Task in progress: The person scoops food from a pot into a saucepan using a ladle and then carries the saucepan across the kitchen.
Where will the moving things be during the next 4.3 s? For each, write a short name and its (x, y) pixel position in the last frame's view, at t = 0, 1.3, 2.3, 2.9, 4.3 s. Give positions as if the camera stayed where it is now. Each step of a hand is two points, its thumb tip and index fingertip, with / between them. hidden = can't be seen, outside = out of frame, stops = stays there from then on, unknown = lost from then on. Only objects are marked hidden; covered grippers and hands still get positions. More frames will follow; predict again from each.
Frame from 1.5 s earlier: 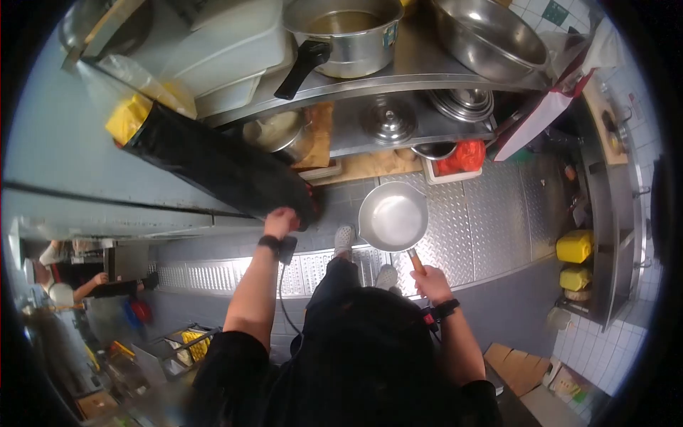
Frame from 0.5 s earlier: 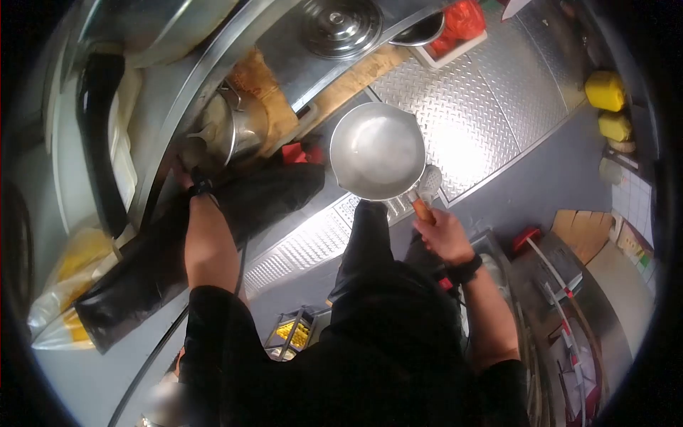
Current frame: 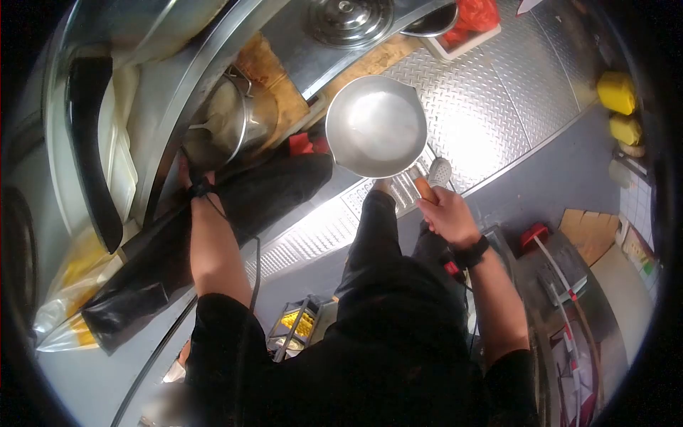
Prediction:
metal saucepan with wooden handle: (376, 126) (306, 132) (291, 132) (286, 134) (276, 132)
white plastic ladle: hidden (187, 133) hidden (225, 124) hidden
left hand: (187, 151)/(190, 140) (154, 148)/(149, 134) (208, 143)/(207, 137) (225, 139)/(225, 137) (217, 149)/(222, 150)
right hand: (420, 200)/(431, 212) (360, 191)/(372, 194) (343, 194)/(354, 199) (337, 197)/(349, 204) (327, 191)/(339, 198)

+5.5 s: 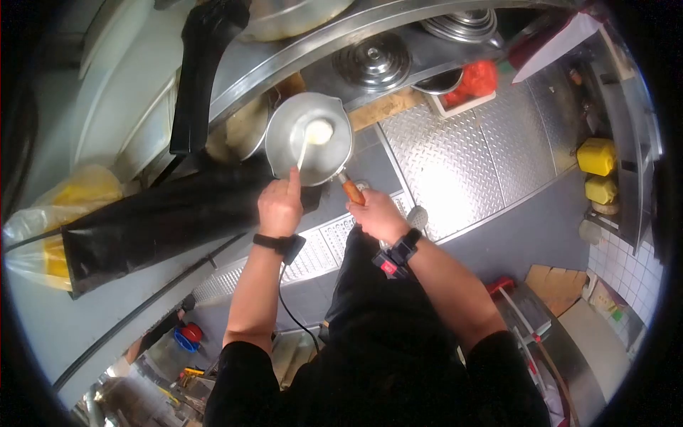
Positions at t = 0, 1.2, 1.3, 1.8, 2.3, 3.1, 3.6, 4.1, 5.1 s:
metal saucepan with wooden handle: (308, 139) (332, 120) (332, 117) (339, 108) (329, 114) stops
white plastic ladle: (306, 144) (323, 150) (330, 161) (325, 157) (306, 150) (312, 154) stops
left hand: (292, 193)/(297, 172) (304, 214)/(315, 190) (309, 218)/(323, 197) (309, 208)/(309, 189) (300, 186)/(308, 205) (305, 187)/(309, 201) stops
right hand: (348, 205)/(359, 207) (352, 197)/(358, 207) (351, 191)/(357, 202) (354, 190)/(359, 200) (349, 193)/(353, 202) stops

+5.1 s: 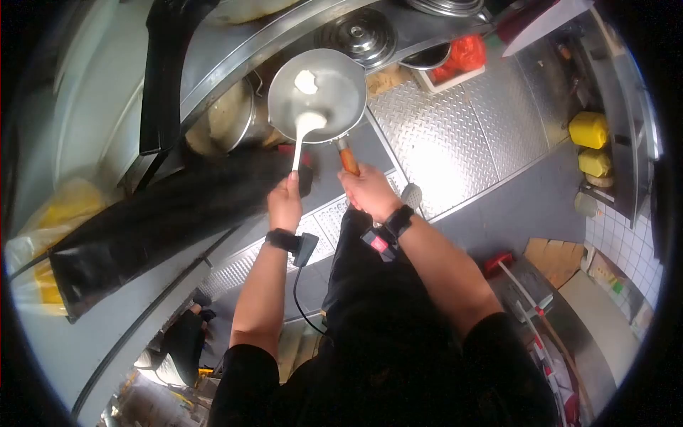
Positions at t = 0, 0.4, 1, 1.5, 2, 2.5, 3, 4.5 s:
metal saucepan with wooden handle: (317, 96) (319, 98) (313, 99) (306, 100) (297, 100) (296, 108) (303, 103) (294, 107)
white plastic ladle: (299, 140) (299, 141) (297, 142) (294, 142) (279, 129) (280, 138) stops
left hand: (293, 173)/(297, 186) (292, 174)/(297, 184) (294, 174)/(297, 188) (291, 173)/(298, 187) (280, 165)/(290, 187) (280, 171)/(286, 196) stops
right hand: (341, 177)/(347, 187) (341, 171)/(346, 180) (340, 178)/(344, 186) (335, 174)/(343, 182) (324, 169)/(330, 175) (325, 182)/(333, 186) (330, 178)/(337, 185) (324, 175)/(333, 182)

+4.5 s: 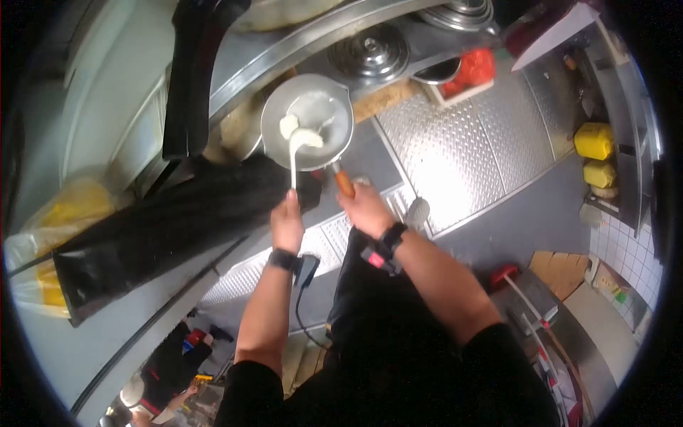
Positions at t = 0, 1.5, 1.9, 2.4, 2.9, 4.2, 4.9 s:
metal saucepan with wooden handle: (307, 122) (316, 117) (322, 121) (328, 122) (318, 136) (307, 146) (306, 143)
white plastic ladle: (292, 154) (296, 143) (287, 141) hidden hidden hidden hidden
left hand: (291, 190)/(296, 211) (299, 182)/(301, 198) (294, 181)/(304, 202) (220, 140)/(218, 143) (219, 142)/(216, 140) (221, 129)/(215, 125) (218, 127)/(215, 128)
right hand: (338, 192)/(346, 199) (345, 191)/(353, 196) (351, 195)/(358, 198) (359, 195)/(366, 201) (350, 202)/(357, 208) (340, 209)/(348, 214) (338, 208)/(346, 213)

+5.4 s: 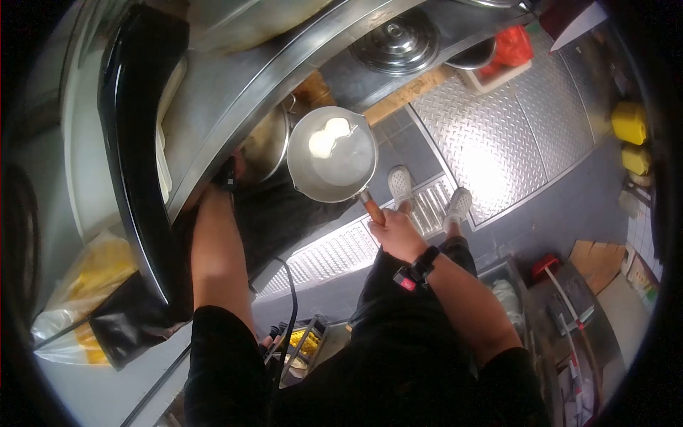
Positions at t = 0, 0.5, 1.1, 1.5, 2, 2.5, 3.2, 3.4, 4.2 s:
metal saucepan with wooden handle: (332, 155) (333, 150) (337, 148) (337, 145) (344, 150) (342, 147) stops
white plastic ladle: hidden hidden hidden (258, 167) (333, 174) (326, 170) (315, 182) (316, 181) (312, 175)
left hand: (235, 136)/(236, 141) (241, 143)/(237, 151) (245, 150)/(244, 156) (264, 207)/(263, 194) (327, 226)/(329, 204) (323, 226)/(323, 204) (319, 230)/(316, 212) (322, 227)/(318, 210) (318, 218)/(313, 199)
right hand: (371, 224)/(381, 228) (373, 220)/(381, 223) (377, 217)/(385, 218) (381, 214)/(389, 216) (394, 222)/(401, 224) (392, 219)/(398, 220) stops

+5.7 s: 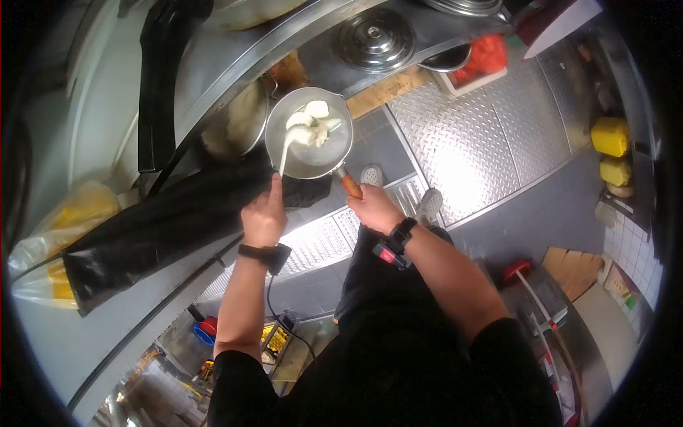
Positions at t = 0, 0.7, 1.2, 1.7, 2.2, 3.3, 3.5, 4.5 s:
metal saucepan with wooden handle: (309, 133) (305, 134) (305, 132) (308, 125) (309, 118) (317, 109) (317, 110) (325, 110)
white plastic ladle: (286, 147) (270, 149) (269, 146) (269, 147) (267, 155) (298, 161) (297, 161) (298, 151)
left hand: (273, 200)/(278, 175) (261, 199)/(265, 173) (268, 184)/(263, 172) (268, 183)/(264, 174) (269, 206)/(266, 184) (294, 196)/(299, 200) (294, 190)/(301, 204) (293, 182)/(297, 201)
right hand: (347, 199)/(354, 205) (347, 200)/(356, 204) (348, 197)/(354, 199) (348, 191)/(356, 193) (345, 189)/(355, 196) (349, 187)/(356, 194) (349, 186)/(356, 194) (354, 183)/(362, 193)

